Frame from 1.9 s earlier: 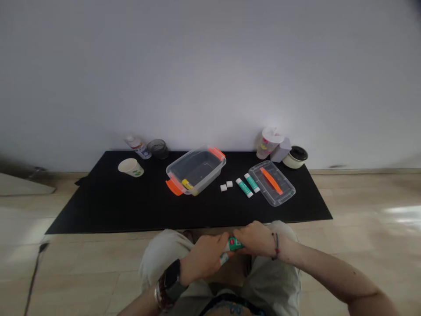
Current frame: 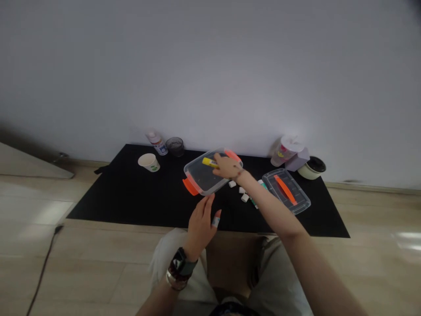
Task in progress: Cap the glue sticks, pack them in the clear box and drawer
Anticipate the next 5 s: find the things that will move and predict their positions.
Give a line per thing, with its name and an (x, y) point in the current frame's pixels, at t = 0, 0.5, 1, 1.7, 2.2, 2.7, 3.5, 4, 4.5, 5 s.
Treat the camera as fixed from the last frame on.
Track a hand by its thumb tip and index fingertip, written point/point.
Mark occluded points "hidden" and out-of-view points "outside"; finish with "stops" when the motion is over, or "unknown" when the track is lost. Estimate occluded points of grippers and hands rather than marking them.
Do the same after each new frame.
yellow glue stick: (212, 164) (246, 230) (245, 236) (239, 239) (239, 237) (272, 190) (261, 195) stops
yellow glue cap: (206, 162) hidden hidden hidden hidden (218, 235) (232, 194) stops
left hand: (217, 211)/(215, 195) (238, 234)/(239, 225) (244, 242)/(239, 240) (234, 241)/(233, 239) (237, 240)/(231, 239) (231, 241)/(216, 240) (225, 199)/(227, 185) (231, 231)/(232, 225) (216, 163)/(220, 185) (219, 174)/(222, 193)
right hand: (214, 173)/(215, 164) (247, 232)/(247, 227) (248, 231)/(248, 232) (242, 231)/(242, 233) (241, 231)/(242, 232) (269, 191)/(270, 192) (260, 197)/(263, 196) (258, 279)/(262, 276) (283, 170)/(274, 189) (274, 179)/(268, 197)

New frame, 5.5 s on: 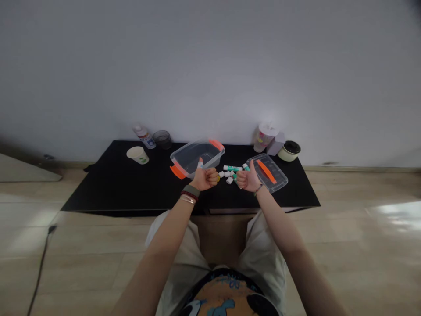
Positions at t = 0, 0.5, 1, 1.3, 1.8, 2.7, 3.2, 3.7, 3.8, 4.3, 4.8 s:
green glue stick: (234, 176) (234, 176) (236, 179) (238, 177) (216, 180) (221, 181) (219, 188) (224, 189) (225, 189) (226, 190) (227, 186)
white glue cap: (230, 180) (230, 180) (230, 180) (230, 180) (229, 181) (233, 171) (227, 178) hidden hidden hidden (231, 181)
left hand: (200, 158)/(205, 174) (216, 165)/(212, 180) (223, 184)/(217, 189) (226, 185)/(224, 191) (222, 179)/(221, 182) (226, 183)/(223, 186) (224, 182)/(226, 190) (228, 188)/(225, 192) (228, 190)/(225, 192) (227, 194)/(225, 193) (230, 190)/(227, 189)
right hand: (250, 160)/(245, 175) (242, 162)/(244, 175) (236, 185)/(240, 181) (238, 183)/(242, 183) (229, 183)/(225, 180) (234, 172)/(233, 171) (226, 181)/(227, 177) (227, 179)/(227, 186) (227, 180)/(227, 186) (227, 179)/(227, 187) (231, 176)/(232, 182)

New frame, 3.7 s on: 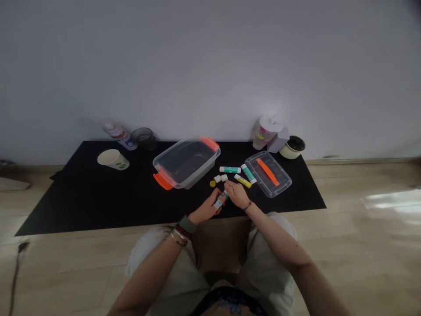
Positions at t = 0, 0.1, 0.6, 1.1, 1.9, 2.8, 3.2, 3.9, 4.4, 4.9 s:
green glue stick: (222, 199) (223, 198) (224, 198) (225, 194) (224, 195) (223, 196) (193, 157) (183, 175) stops
white glue cap: hidden hidden hidden (230, 188) (229, 187) (228, 189) (203, 151) hidden hidden (174, 171)
left hand: (226, 197)/(222, 200) (227, 198)/(222, 199) (226, 201)/(223, 199) (228, 198)/(225, 196) (228, 195)/(225, 196) (227, 199)/(224, 196) (201, 162)/(199, 151) (184, 178)/(188, 177) (191, 163)/(196, 161) (216, 192)/(221, 189)
right hand: (225, 185)/(225, 192) (225, 184)/(225, 192) (225, 184)/(224, 192) (229, 181)/(231, 188) (228, 182)/(230, 190) (228, 182)/(228, 189) (237, 176)/(232, 178) (227, 182)/(226, 180) (230, 177)/(230, 177) (227, 183)/(224, 176)

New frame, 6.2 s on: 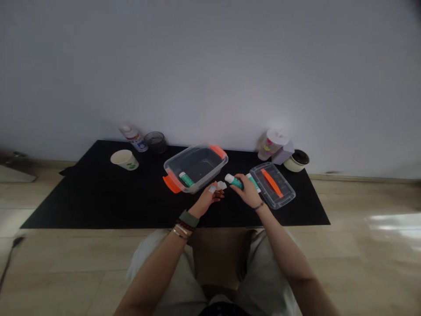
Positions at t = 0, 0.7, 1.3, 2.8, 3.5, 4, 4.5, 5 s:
green glue stick: (236, 183) (230, 190) (229, 196) (232, 199) (232, 199) (206, 170) (197, 174) (195, 177)
white glue cap: (220, 185) (220, 187) (223, 193) (226, 193) (226, 193) (196, 159) (196, 163) (194, 166)
left hand: (220, 181)/(221, 189) (221, 185)/(222, 188) (225, 190)/(224, 196) (226, 192)/(228, 196) (228, 192)/(228, 193) (196, 156)/(197, 158) (197, 163)/(195, 162) (201, 171)/(195, 172)
right hand: (232, 185)/(233, 178) (226, 195)/(228, 187) (229, 199)/(231, 196) (223, 208)/(231, 209) (222, 208)/(229, 209) (234, 180)/(225, 182) (231, 178)/(223, 185) (233, 179)/(224, 186)

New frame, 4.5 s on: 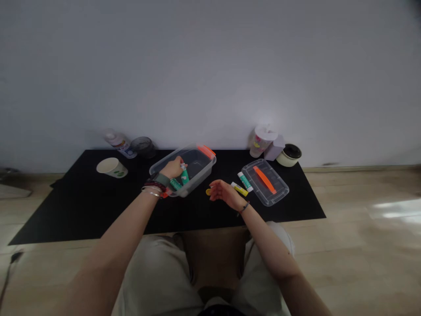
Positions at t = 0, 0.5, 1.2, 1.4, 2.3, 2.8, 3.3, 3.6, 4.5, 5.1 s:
green glue stick: (245, 181) (245, 181) (245, 181) (245, 181) (244, 180) (244, 180) (227, 184) (218, 192) (211, 203) (208, 209)
white glue cap: (184, 166) (181, 169) (178, 174) stops
white glue cap: hidden hidden hidden (218, 188) (211, 190) (210, 190) (207, 186) (207, 187) (203, 201) (208, 194)
left hand: (186, 165)/(183, 165) (191, 173)/(185, 174) (209, 194)/(213, 193) (209, 193)/(212, 190) (211, 188)/(213, 189) (210, 188)/(212, 188) (206, 183)/(209, 186) (205, 183)/(209, 187) (205, 182)/(213, 190) (210, 187)/(219, 191)
right hand: (218, 179)/(211, 187) (220, 179)/(211, 187) (218, 191)/(211, 184) (219, 189)/(216, 184) (243, 178)/(249, 175) (241, 179)/(246, 175) (227, 180)/(225, 179) (213, 196)/(214, 192) (210, 206)/(213, 200) (208, 210)/(210, 206)

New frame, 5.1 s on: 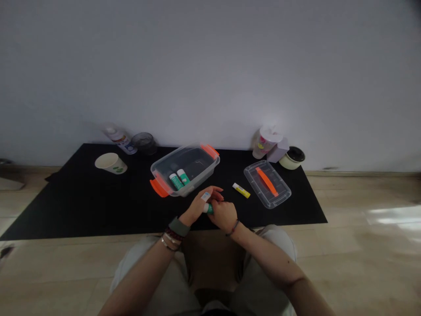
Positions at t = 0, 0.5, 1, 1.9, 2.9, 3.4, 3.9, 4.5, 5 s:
green glue stick: (210, 210) (220, 197) (219, 201) (221, 211) (217, 192) (195, 167) (192, 175) stops
white glue cap: (210, 195) (215, 190) (214, 194) (215, 199) (210, 183) (192, 155) (189, 161) (186, 170) (186, 170)
left hand: (213, 187)/(222, 192) (215, 190)/(214, 184) (217, 196)/(220, 189) (216, 199)/(222, 191) (211, 187)/(214, 172) (197, 157)/(193, 153) (195, 170)/(191, 168) (216, 189)/(224, 182) (213, 194)/(217, 184)
right hand: (209, 211)/(212, 207) (214, 200)/(217, 200) (210, 210)/(216, 211) (210, 216)/(215, 214) (211, 202)/(212, 190) (219, 191)/(217, 187) (218, 191)/(216, 189) (232, 178)/(231, 183) (242, 179)/(244, 178)

